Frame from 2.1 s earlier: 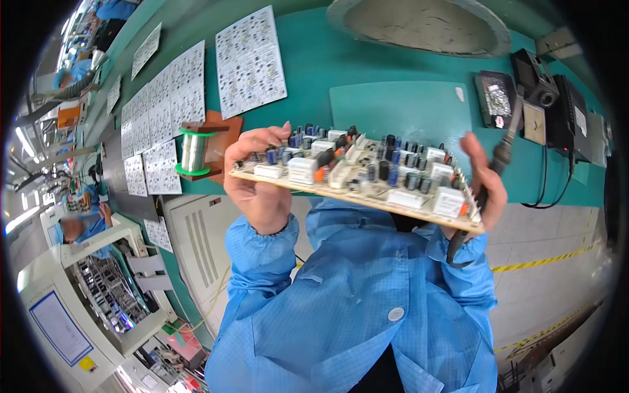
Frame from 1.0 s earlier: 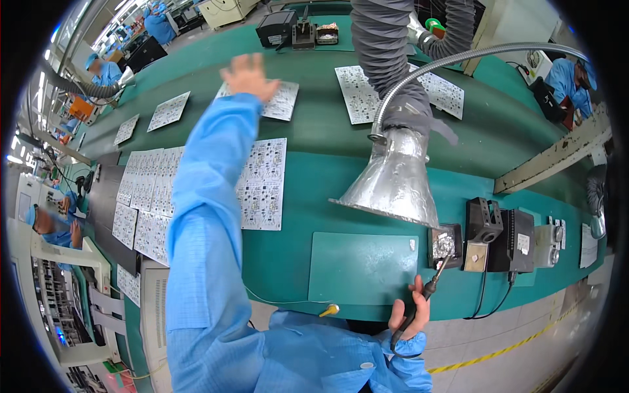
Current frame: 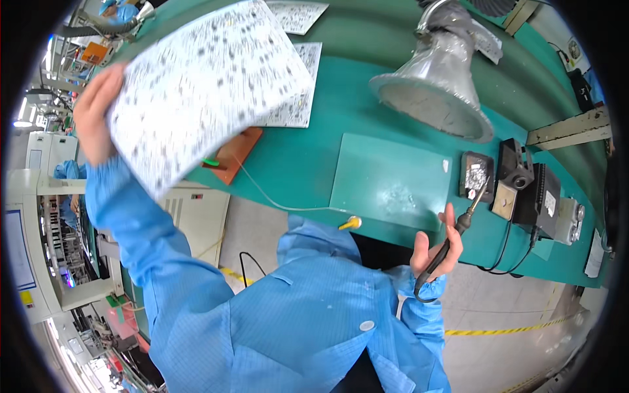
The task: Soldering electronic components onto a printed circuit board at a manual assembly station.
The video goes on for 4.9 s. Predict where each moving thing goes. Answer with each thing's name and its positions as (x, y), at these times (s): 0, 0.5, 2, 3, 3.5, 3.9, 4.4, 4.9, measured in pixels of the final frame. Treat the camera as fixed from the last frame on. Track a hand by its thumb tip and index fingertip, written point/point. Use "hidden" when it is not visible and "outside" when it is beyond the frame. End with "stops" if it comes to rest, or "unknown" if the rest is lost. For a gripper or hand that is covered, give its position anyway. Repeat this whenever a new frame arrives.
white circuit board panel with components: (206, 88) (379, 219) (392, 190) stops
black-handled soldering iron: (460, 228) (443, 236) (457, 216) (458, 213) (376, 205) (372, 200) (449, 212) (458, 212)
strand of solder wire: (275, 204) (275, 204) (261, 190) (255, 185) (256, 188) (257, 190) (255, 186) (260, 189)
left hand: (113, 73)/(122, 61) (339, 166)/(350, 164) (331, 207)/(330, 203) (329, 190)/(329, 189) (331, 189)/(330, 190) (331, 191)/(332, 192) (330, 189)/(331, 191) (325, 185)/(328, 185)
right hand: (424, 230)/(449, 223) (405, 255)/(425, 240) (435, 228)/(451, 216) (440, 237)/(460, 213) (376, 217)/(383, 207) (370, 212)/(378, 202) (454, 240)/(459, 219) (438, 228)/(460, 214)

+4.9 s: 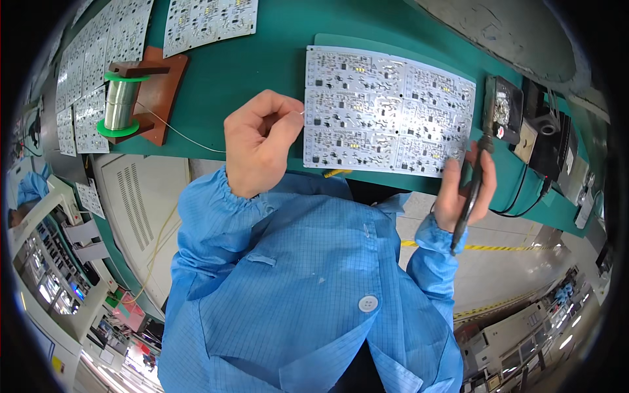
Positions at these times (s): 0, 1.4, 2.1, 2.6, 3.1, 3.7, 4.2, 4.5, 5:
black-handled soldering iron: (484, 149) (445, 193) (501, 157) (484, 167) (452, 156) (456, 152) (495, 171) (456, 167) (482, 160)
strand of solder wire: (197, 143) (249, 129) (214, 131) (212, 143) (238, 125) (236, 114) (227, 117) (242, 119) (238, 100)
left hand: (295, 114)/(300, 113) (378, 152)/(382, 151) (354, 134)/(366, 127) (350, 115)/(357, 109) (418, 185)/(419, 182) (414, 182)/(412, 179) (405, 163)/(407, 161) (418, 198)/(416, 196) (386, 131)/(392, 129)
right hand: (457, 166)/(487, 153) (443, 211)/(448, 203) (493, 176)/(503, 158) (480, 167)/(491, 151) (436, 179)/(454, 157) (443, 170)/(461, 148) (492, 177)/(503, 157) (432, 185)/(458, 168) (475, 198)/(488, 172)

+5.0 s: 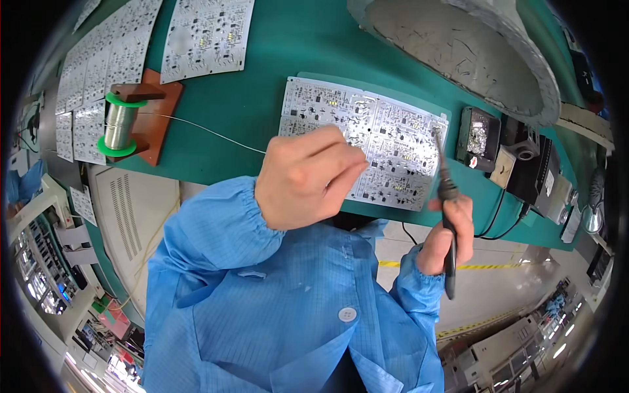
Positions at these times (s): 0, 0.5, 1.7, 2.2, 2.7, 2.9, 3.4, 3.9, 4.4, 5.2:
black-handled soldering iron: (447, 192) (422, 195) (479, 192) (482, 195) (478, 186) (477, 186) (478, 185) (475, 189) (479, 186) (463, 199)
strand of solder wire: (224, 137) (239, 130) (260, 129) (243, 137) (183, 147) (188, 164) (191, 164) (188, 169) (182, 170) (181, 175)
left hand: (355, 167)/(359, 166) (358, 152)/(361, 152) (360, 152)/(368, 152) (343, 160)/(347, 154) (271, 129)/(268, 123) (273, 121)/(268, 117) (272, 118)/(263, 121) (277, 118)/(265, 125) (267, 116)/(260, 118) (273, 156)/(276, 149)
right hand: (439, 227)/(452, 202) (423, 213)/(428, 202) (465, 209)/(478, 193) (462, 210)/(478, 196) (458, 200)/(476, 186) (458, 200)/(478, 189) (457, 198)/(479, 185) (466, 207)/(478, 191) (475, 206)/(482, 189) (451, 230)/(467, 204)

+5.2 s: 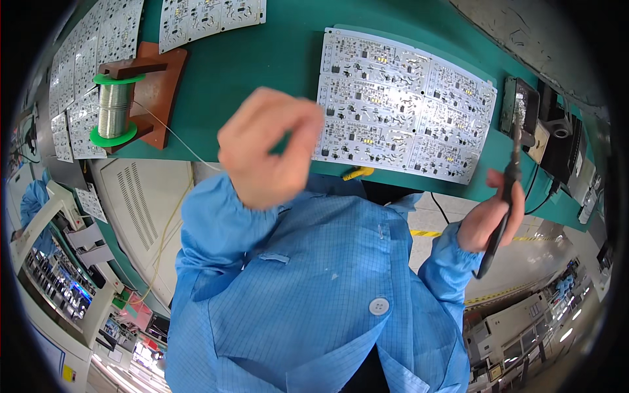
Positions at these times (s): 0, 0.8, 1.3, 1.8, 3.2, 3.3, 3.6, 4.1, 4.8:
white circuit board panel with components: (408, 106) (410, 106) (426, 181) (481, 179) (504, 238) (502, 241) (500, 234) (497, 218) (502, 248)
black-handled soldering iron: (512, 175) (509, 138) (550, 191) (562, 191) (585, 203) (583, 201) (581, 196) (579, 201) (585, 250)
strand of solder wire: (195, 154) (183, 150) (175, 168) stops
left hand: (310, 123)/(315, 114) (315, 91)/(311, 76) (365, 177)/(325, 161) (437, 209)/(466, 162) (449, 272)/(479, 314) (450, 274)/(479, 316) (455, 262)/(476, 305) (440, 243)/(478, 306) (432, 257)/(476, 307)
right hand: (501, 208)/(514, 181) (477, 150)/(508, 141) (512, 206)/(543, 190) (523, 198)/(555, 194) (524, 227)/(581, 203) (524, 222)/(580, 199) (524, 205)/(578, 200) (540, 202)/(579, 212) (525, 224)/(586, 272)

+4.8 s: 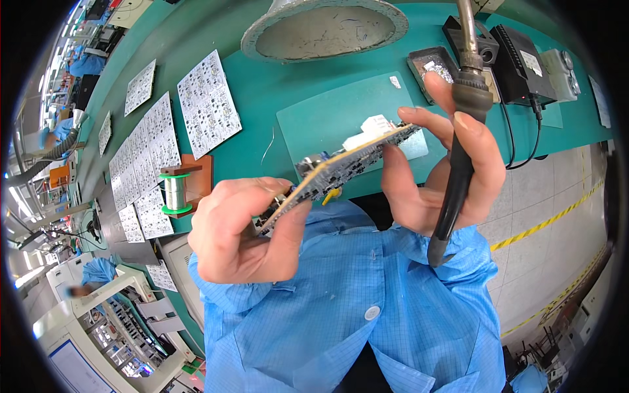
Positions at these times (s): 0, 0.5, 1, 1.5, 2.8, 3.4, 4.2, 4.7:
white circuit board panel with components: (336, 167) (338, 165) (340, 165) (337, 158) (353, 147) (344, 148) stops
black-handled soldering iron: (471, 100) (496, 116) (485, 102) (451, 90) (451, 117) (417, 114) (396, 123) (406, 118)
strand of solder wire: (265, 152) (265, 152) (265, 152) (265, 152) (265, 152) (209, 181) (234, 164) (234, 169)
left hand: (300, 195)/(270, 185) (277, 194)/(243, 174) (279, 192)/(245, 166) (290, 184)/(263, 164) (298, 148)/(295, 145) (285, 149)/(284, 140) (323, 136)/(325, 129) (312, 131)/(316, 126)
right hand: (394, 145)/(461, 108) (429, 139)/(484, 123) (399, 141)/(478, 107) (406, 123)/(437, 90) (423, 154)/(444, 121) (426, 144)/(427, 116) (409, 131)/(403, 120) (424, 125)/(412, 113)

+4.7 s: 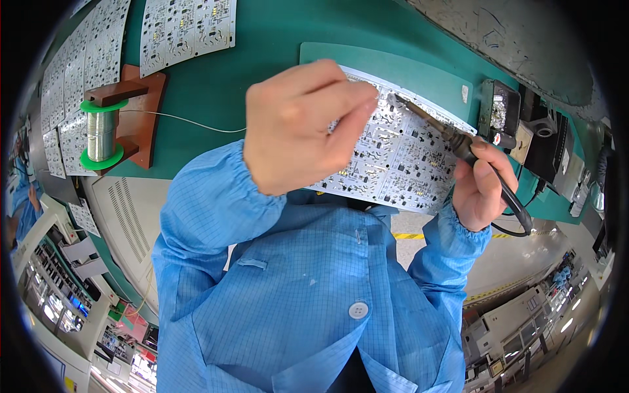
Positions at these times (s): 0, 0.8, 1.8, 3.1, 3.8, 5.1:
white circuit board panel with components: (388, 142) (407, 201) (404, 242) (431, 207) (408, 197) (395, 154)
black-handled soldering iron: (465, 147) (529, 201) (492, 202) (502, 194) (505, 192) (485, 157)
strand of solder wire: (211, 128) (171, 178) (171, 178) (171, 178) (171, 178) (182, 158)
left hand: (356, 100)/(368, 97) (320, 194)/(272, 158) (381, 209)/(369, 182) (391, 198)/(406, 156) (342, 168)/(333, 122) (329, 98)/(327, 92)
right hand: (482, 171)/(474, 146) (484, 194)/(525, 197) (453, 198)/(479, 208) (476, 194)/(494, 194) (471, 192)/(492, 193) (493, 184)/(492, 156)

